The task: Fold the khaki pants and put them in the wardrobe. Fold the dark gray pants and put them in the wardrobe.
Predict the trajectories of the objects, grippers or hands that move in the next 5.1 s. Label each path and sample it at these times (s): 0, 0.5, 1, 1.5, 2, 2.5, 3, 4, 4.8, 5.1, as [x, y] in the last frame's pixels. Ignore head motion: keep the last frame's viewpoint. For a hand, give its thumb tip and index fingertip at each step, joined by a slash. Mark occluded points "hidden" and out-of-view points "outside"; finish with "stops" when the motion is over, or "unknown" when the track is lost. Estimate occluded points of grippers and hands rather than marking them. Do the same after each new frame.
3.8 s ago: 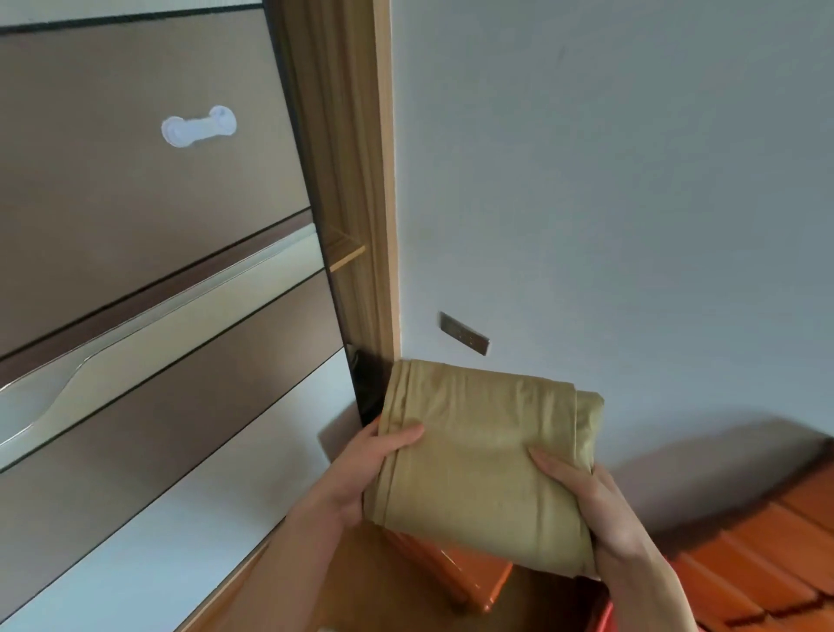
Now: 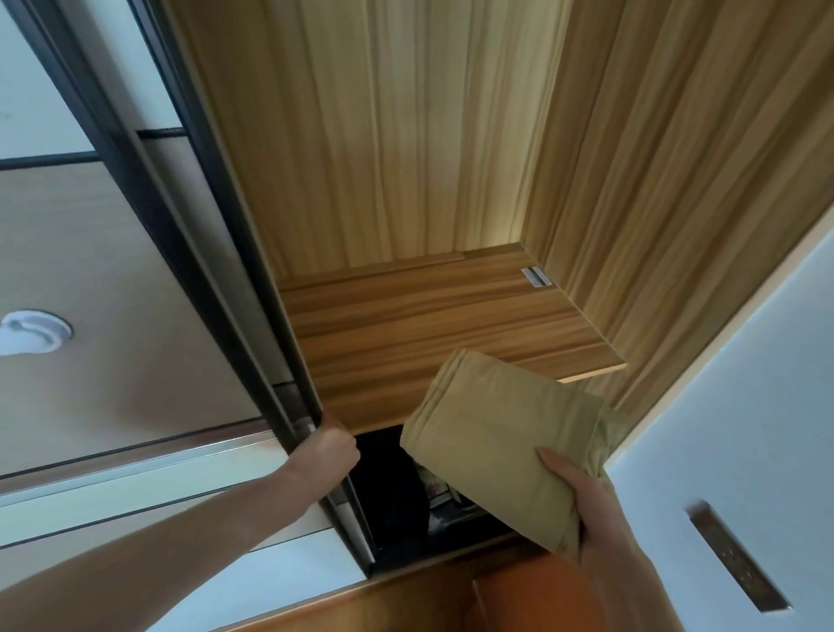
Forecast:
folded khaki pants: [508, 443] [487, 424] [476, 398] [459, 374] [446, 357] [446, 359] [472, 367] [472, 367] hidden hidden
paneled sliding wardrobe door: hidden [102, 408] [146, 477] [146, 477] [146, 477] [146, 477] hidden hidden hidden hidden
right hand: [535, 455]/[547, 443] [514, 432]/[527, 416] [499, 392]/[505, 385] [489, 343]/[496, 354] [480, 321]/[483, 332] [484, 335]/[498, 327] [502, 386]/[518, 362] outside unknown

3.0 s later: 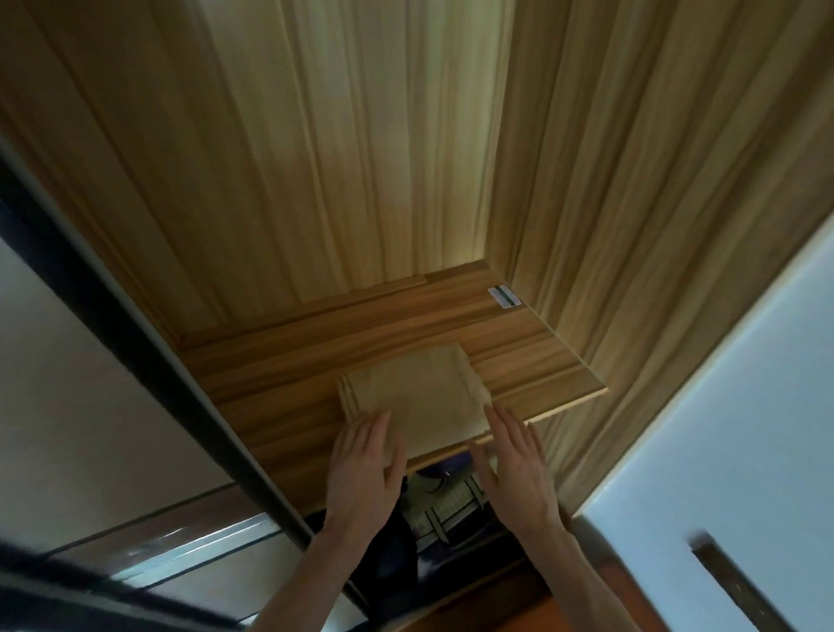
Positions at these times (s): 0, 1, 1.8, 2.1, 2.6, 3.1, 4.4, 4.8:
left hand: [401, 441]/[388, 412] outside unknown

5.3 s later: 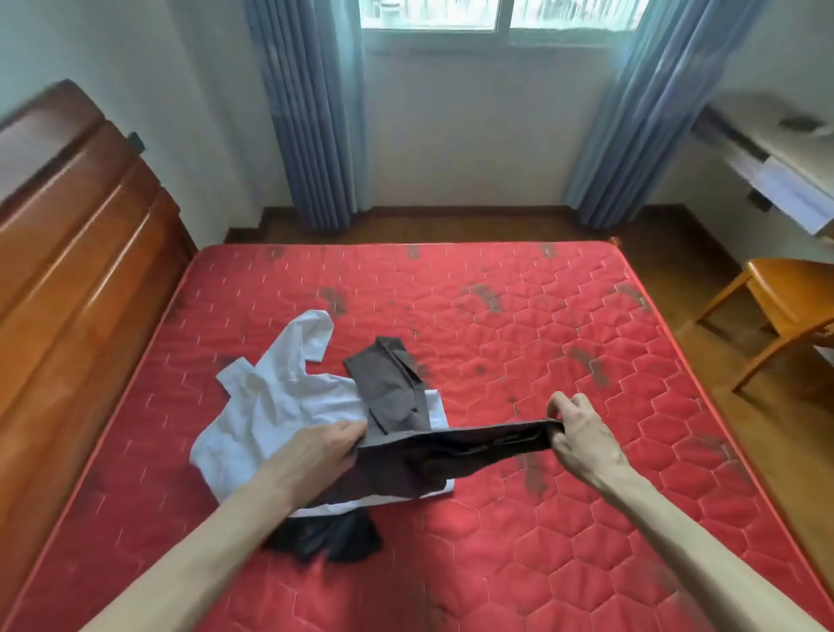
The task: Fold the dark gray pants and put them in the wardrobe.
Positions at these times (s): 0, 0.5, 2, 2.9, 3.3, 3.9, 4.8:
dark gray pants: [410, 443] [445, 426] [472, 332] [465, 330] [499, 274] [481, 299] [466, 357]
left hand: [357, 447]/[352, 442] [342, 436]/[345, 435] [302, 166]/[301, 173] [257, 147]/[265, 160] outside/[223, 24] [341, 49]/[319, 97] [624, 151]/[545, 150]
right hand: [561, 430]/[551, 421] [629, 368]/[589, 365] [814, 215]/[737, 216] [725, 226]/[729, 220] outside [760, 36]/[765, 0] [626, 101]/[576, 73]

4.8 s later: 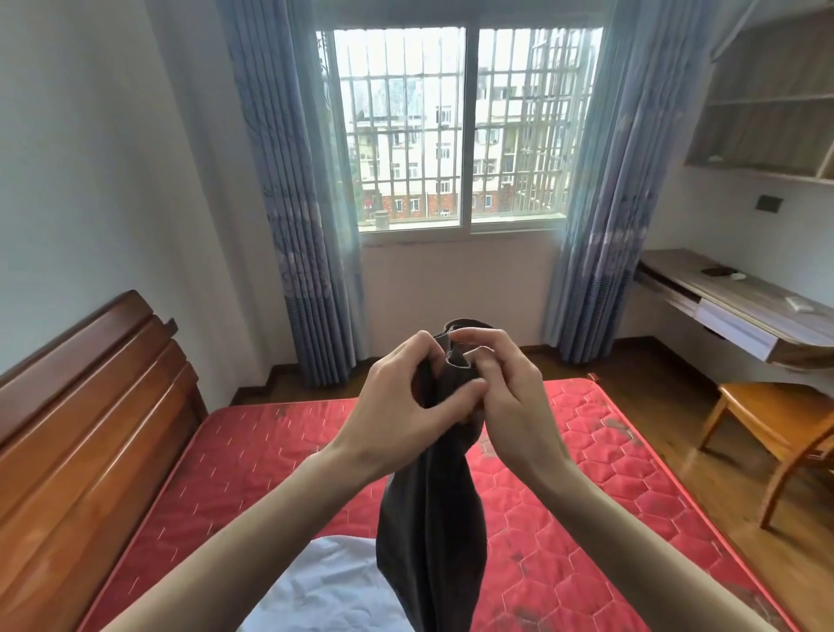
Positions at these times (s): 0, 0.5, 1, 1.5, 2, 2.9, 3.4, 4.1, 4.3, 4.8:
dark gray pants: [433, 515] [450, 514] [493, 488] [563, 474] [534, 467] [487, 290] [506, 436] outside outside [519, 622]
left hand: [480, 385]/[440, 384] [441, 369]/[429, 383] [417, 320]/[405, 327] [477, 318]/[485, 309] [484, 317]/[494, 315] [448, 151]/[448, 149] [470, 485]/[482, 470] outside outside outside
right hand: [485, 351]/[454, 339] [510, 399]/[536, 394] [538, 331]/[584, 326] [593, 311]/[568, 284] [580, 307]/[572, 294] [553, 148]/[546, 147] [569, 473]/[562, 478] outside outside outside

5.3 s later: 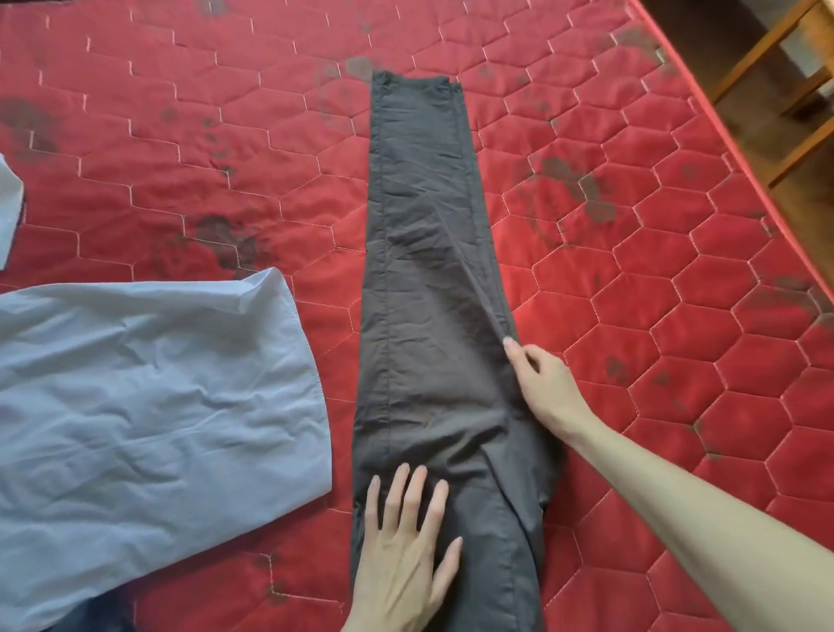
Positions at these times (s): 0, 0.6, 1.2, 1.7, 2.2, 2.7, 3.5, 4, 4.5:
dark gray pants: [440, 358] [445, 348] [446, 372] [446, 387] [452, 407] [452, 409] [458, 420] [459, 392] [476, 371]
left hand: [452, 548]/[436, 486] [450, 538]/[442, 471] [450, 549]/[439, 484] outside/[446, 571] outside/[407, 571] outside/[392, 602] outside/[411, 589] [401, 548]/[392, 590] [429, 514]/[425, 527]
right hand: [505, 342]/[517, 379] [483, 269]/[496, 290] [530, 418]/[537, 432] [473, 460]/[482, 408] [475, 605]/[466, 545] outside [535, 624]/[504, 587] [538, 519]/[527, 517] [577, 494]/[577, 513]

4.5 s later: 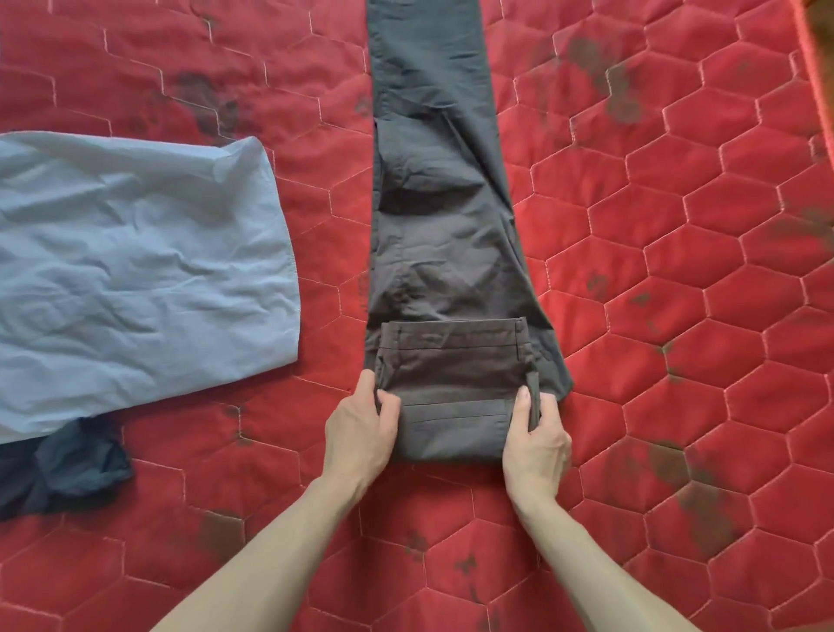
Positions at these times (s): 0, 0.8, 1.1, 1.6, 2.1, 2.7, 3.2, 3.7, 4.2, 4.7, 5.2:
dark gray pants: [447, 267] [443, 257] [446, 259] [450, 256] [444, 253] [425, 309] [428, 278] [427, 271] [430, 277] [429, 280] [425, 307]
left hand: [382, 392]/[377, 401] [385, 375]/[374, 349] [433, 383]/[428, 331] [412, 460]/[435, 383] [383, 450]/[432, 381] [370, 416]/[382, 419] [359, 338]/[348, 344] [366, 315]/[342, 293] [418, 375]/[414, 320] [391, 411]/[407, 367] [391, 436]/[419, 391]
right hand: [526, 392]/[524, 410] [520, 372]/[534, 349] [472, 357]/[484, 311] [484, 433]/[487, 365] [536, 461]/[497, 398] [538, 423]/[548, 416] [510, 285]/[517, 298] [516, 286]/[534, 257] [459, 353]/[469, 302] [487, 427]/[467, 346] [516, 449]/[496, 393]

